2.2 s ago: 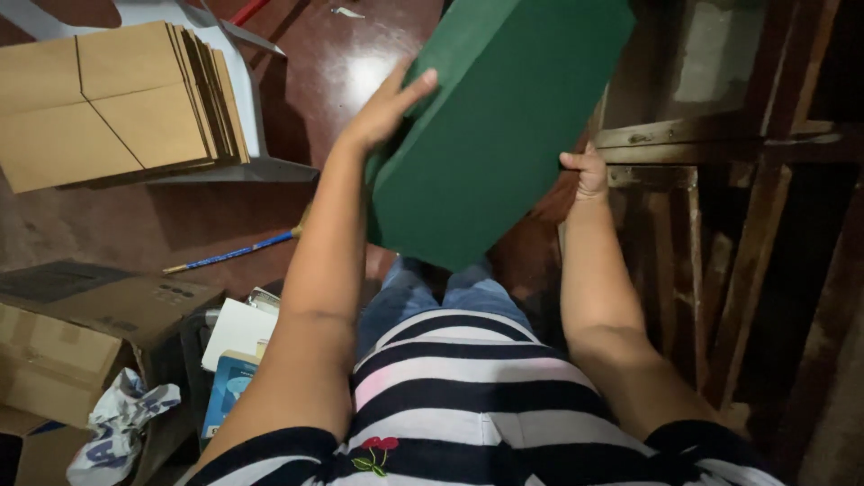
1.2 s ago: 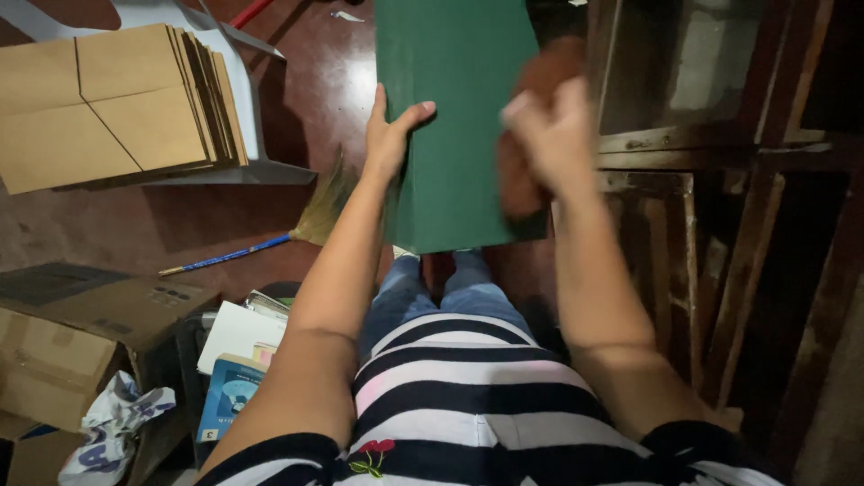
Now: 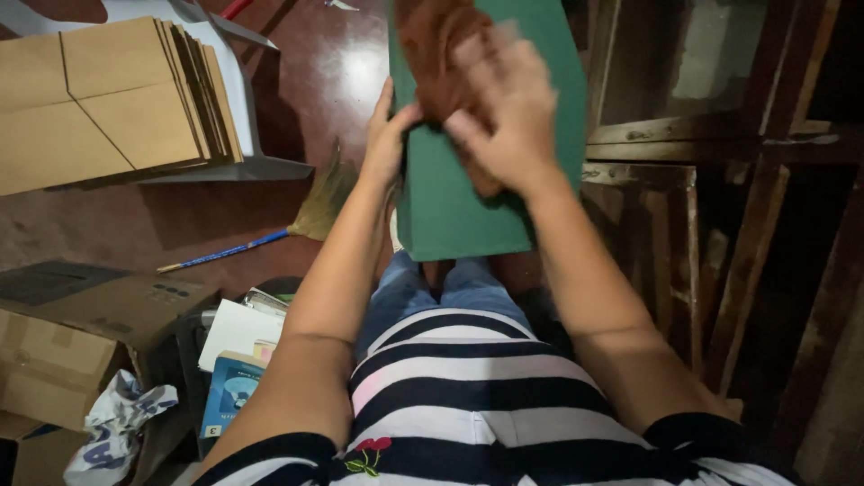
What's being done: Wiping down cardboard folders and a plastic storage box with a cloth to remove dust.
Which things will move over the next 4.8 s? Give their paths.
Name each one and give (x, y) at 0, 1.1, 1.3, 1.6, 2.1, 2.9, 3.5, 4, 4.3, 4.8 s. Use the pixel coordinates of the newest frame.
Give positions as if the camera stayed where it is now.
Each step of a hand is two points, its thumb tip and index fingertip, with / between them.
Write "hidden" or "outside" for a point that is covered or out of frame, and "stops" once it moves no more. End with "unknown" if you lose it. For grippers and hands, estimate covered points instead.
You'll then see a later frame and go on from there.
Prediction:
green file box: (486, 121) (461, 105) (463, 111) (468, 99) (473, 91) (412, 131) (441, 98) (428, 141) (439, 159) (453, 119)
brown cloth: (448, 74) (457, 126) (550, 55) (581, 67) (559, 120) (562, 118) (554, 119) (590, 141) (589, 130) (568, 62)
left hand: (416, 106)/(389, 78) (430, 108)/(370, 71) (444, 130)/(385, 61) (445, 164)/(379, 69) (460, 127)/(372, 11) (451, 193)/(456, 87) (469, 194)/(461, 124) (434, 71)/(402, 12) (405, 99)/(363, 96) (376, 75)/(371, 112)
right hand: (450, 120)/(463, 53) (449, 169)/(457, 149) (535, 50)/(566, 33) (576, 35)/(609, 41) (561, 105)/(580, 88) (553, 83)/(551, 85) (556, 91)/(554, 76) (604, 135)/(588, 99) (599, 127)/(593, 82) outside

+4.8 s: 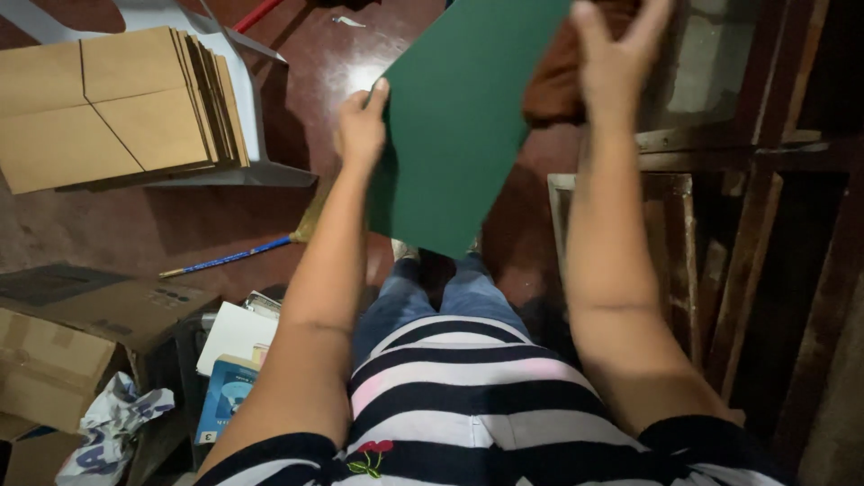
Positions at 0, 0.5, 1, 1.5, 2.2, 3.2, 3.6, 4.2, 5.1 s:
green file box: (456, 124) (463, 95) (452, 89) (439, 97) (457, 132) (457, 108) (419, 137) (365, 185) (303, 293)
brown cloth: (567, 70) (443, 194) (461, 149) (565, 134) (556, 89) (474, 152) (471, 136) (415, 148) (299, 252)
left hand: (383, 81)/(377, 117) (376, 83)/(372, 117) (371, 86)/(387, 101) (363, 111)/(378, 120) (369, 110)/(387, 120) (429, 108)/(428, 116) (456, 136)/(447, 142) (358, 179)/(325, 166) (315, 343)/(287, 353)
right hand: (583, 9)/outside (430, 216)/(429, 195) (452, 181)/(454, 158) (546, 163)/(581, 144) (560, 63)/(573, 34) (476, 134)/(477, 113) (455, 188)/(466, 112) (407, 162)/(396, 116) (305, 266)/(264, 244)

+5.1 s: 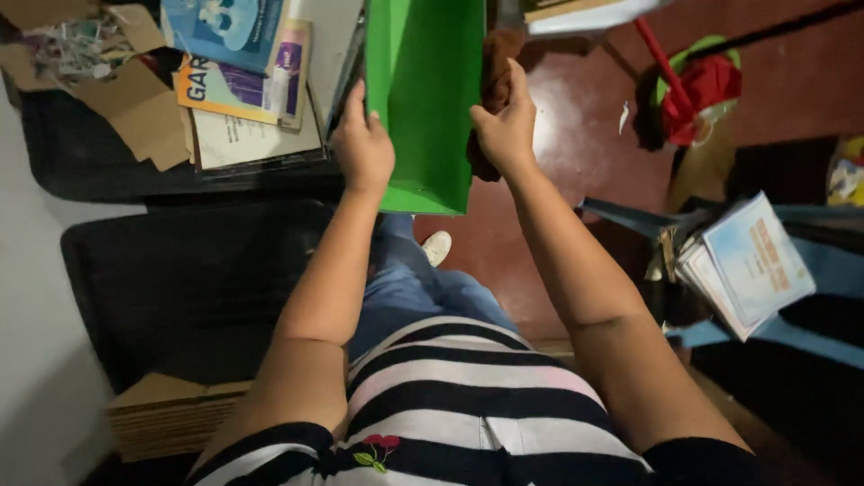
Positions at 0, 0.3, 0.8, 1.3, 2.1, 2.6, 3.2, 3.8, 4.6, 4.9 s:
green file box: (421, 97) (365, 78) (296, 33) (288, 29) (280, 44) stops
brown cloth: (495, 101) (430, 64) (335, 6) (318, 5) (406, 9) (529, 42) (677, 159) (752, 243) (793, 300) (768, 275)
left hand: (371, 117)/(361, 83) (317, 105)/(300, 80) (261, 86)/(245, 67) (257, 75)/(237, 53) (364, 46)/outside (476, 78)/outside (644, 137)/(699, 69) (739, 218)/(817, 183) (763, 283)/(835, 257) (745, 277)/(802, 252)
right hand: (479, 109)/(506, 60) (415, 77)/(432, 20) (335, 41)/outside (324, 37)/outside (405, 46)/outside (533, 60)/(522, 15) (678, 161)/(692, 124) (748, 255)/(772, 229) (763, 322)/(808, 305) (744, 296)/(779, 283)

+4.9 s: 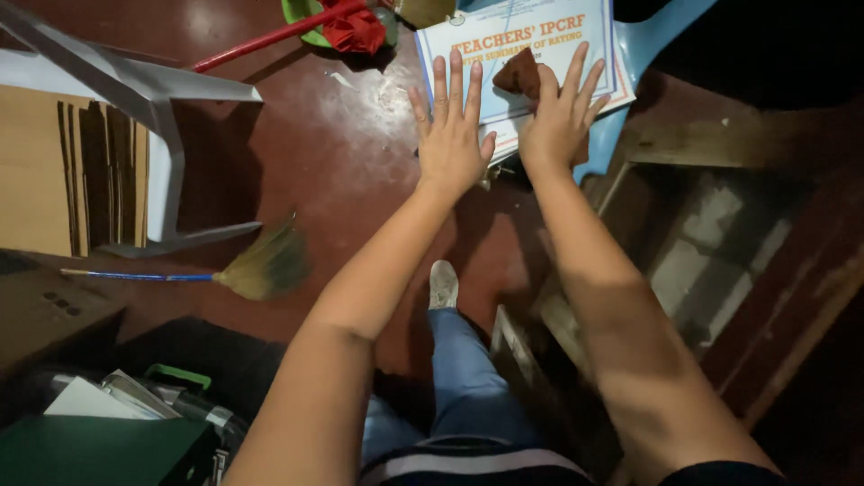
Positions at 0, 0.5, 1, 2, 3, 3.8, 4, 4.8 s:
brown cloth: (524, 78) (504, 81) stops
bundle of brown envelopes: (36, 169) (36, 169) (36, 169) (36, 169) (36, 169) (36, 169) (36, 169) outside
left hand: (494, 136)/(476, 65) (492, 121)/(476, 73) (467, 154)/(436, 105) (70, 348)/outside outside (53, 195)/outside (59, 194)/(2, 207) (29, 232)/(5, 250)
right hand: (542, 118)/(541, 70) (489, 109)/(523, 51) (473, 150)/(506, 95) (89, 334)/(1, 311) (13, 190)/outside (7, 156)/outside (12, 154)/outside outside

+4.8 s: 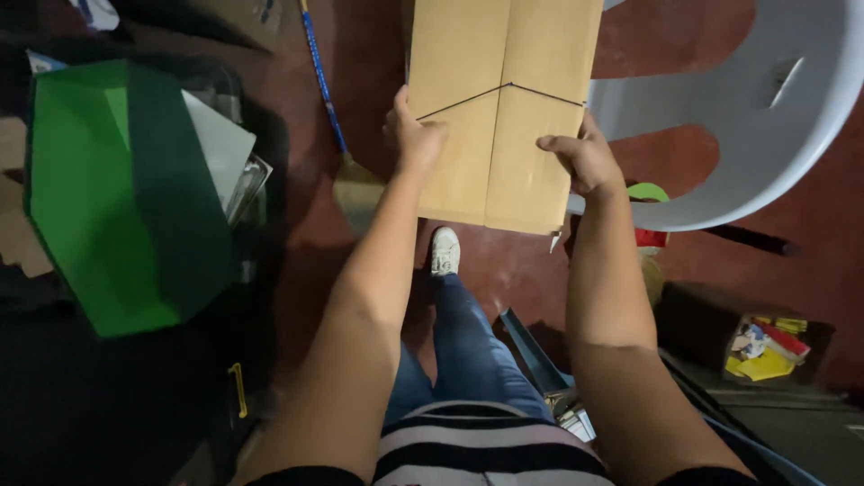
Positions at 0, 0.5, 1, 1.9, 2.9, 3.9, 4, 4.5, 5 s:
bundle of brown envelopes: (499, 101) (420, 119) (190, 220) (37, 233) (76, 197) stops
left hand: (435, 126)/(404, 89) (383, 146)/(371, 111) (141, 211)/(129, 171) outside (61, 254)/(41, 211) (206, 227)/(153, 183) (228, 220)/(175, 176) (423, 156)/(402, 95) (477, 110)/(472, 59)
right hand: (543, 143)/(555, 103) (437, 171)/(442, 131) (191, 263)/(166, 214) outside (59, 273)/(54, 217) (251, 227)/(257, 186) (277, 221)/(288, 178) (459, 150)/(501, 111) (510, 113)/(543, 71)

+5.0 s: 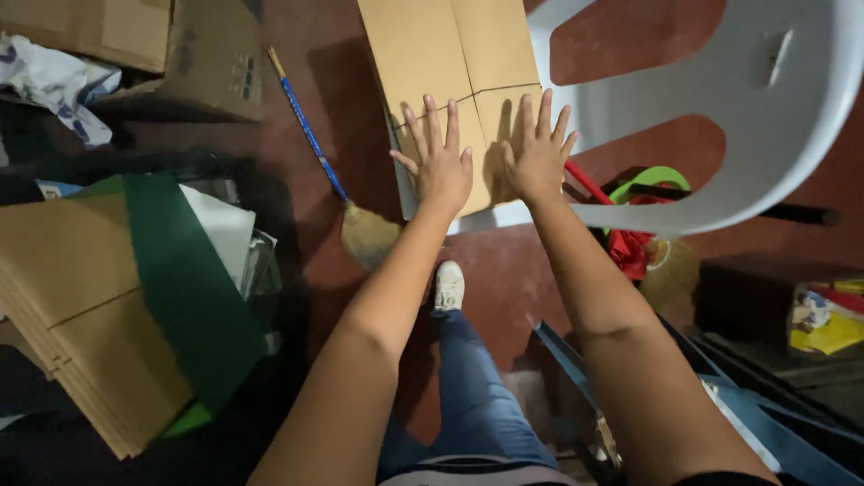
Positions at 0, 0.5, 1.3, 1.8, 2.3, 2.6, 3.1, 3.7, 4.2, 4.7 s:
bundle of brown envelopes: (459, 94) (458, 90) (438, 117) (293, 266) (138, 398) (121, 381) (130, 357) (120, 329) (69, 370) (98, 342)
left hand: (469, 150)/(454, 103) (463, 143)/(446, 101) (434, 144)/(408, 110) (289, 214)/(245, 172) (111, 344)/(91, 319) (110, 352)/(108, 327) (100, 361)/(106, 335) (69, 351)/(113, 323) (39, 396)/(67, 359) (72, 360)/(87, 333)
right hand: (504, 144)/(528, 97) (487, 135)/(546, 74) (478, 132)/(493, 113) (306, 254)/(309, 225) (118, 410)/(110, 383) (116, 392)/(123, 370) (139, 332)/(125, 311) (77, 345)/(109, 297) (67, 381)/(82, 373) (84, 382)/(94, 339)

